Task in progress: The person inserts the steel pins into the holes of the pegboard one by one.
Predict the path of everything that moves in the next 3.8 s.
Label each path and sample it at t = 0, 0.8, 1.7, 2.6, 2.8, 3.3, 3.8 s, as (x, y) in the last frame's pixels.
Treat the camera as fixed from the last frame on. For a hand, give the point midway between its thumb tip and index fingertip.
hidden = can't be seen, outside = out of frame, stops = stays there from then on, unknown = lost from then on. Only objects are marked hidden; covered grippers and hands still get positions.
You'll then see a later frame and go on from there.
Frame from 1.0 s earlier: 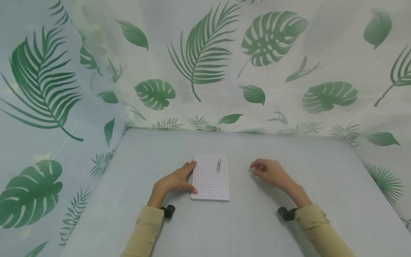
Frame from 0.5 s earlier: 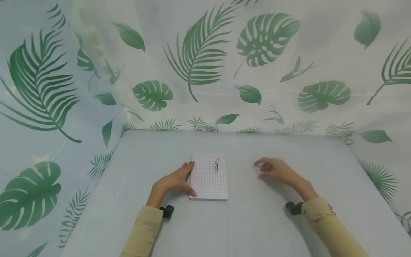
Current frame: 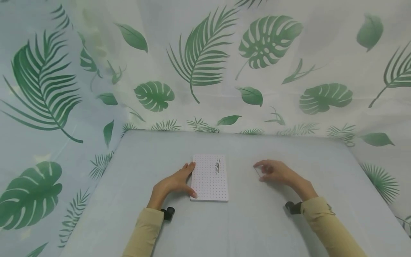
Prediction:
small steel pin: (258, 172) (258, 171) (259, 171) (255, 170) (251, 170) (245, 170) (236, 169)
right hand: (263, 173) (263, 171) (266, 170) (262, 168) (259, 168) (253, 168) (244, 167)

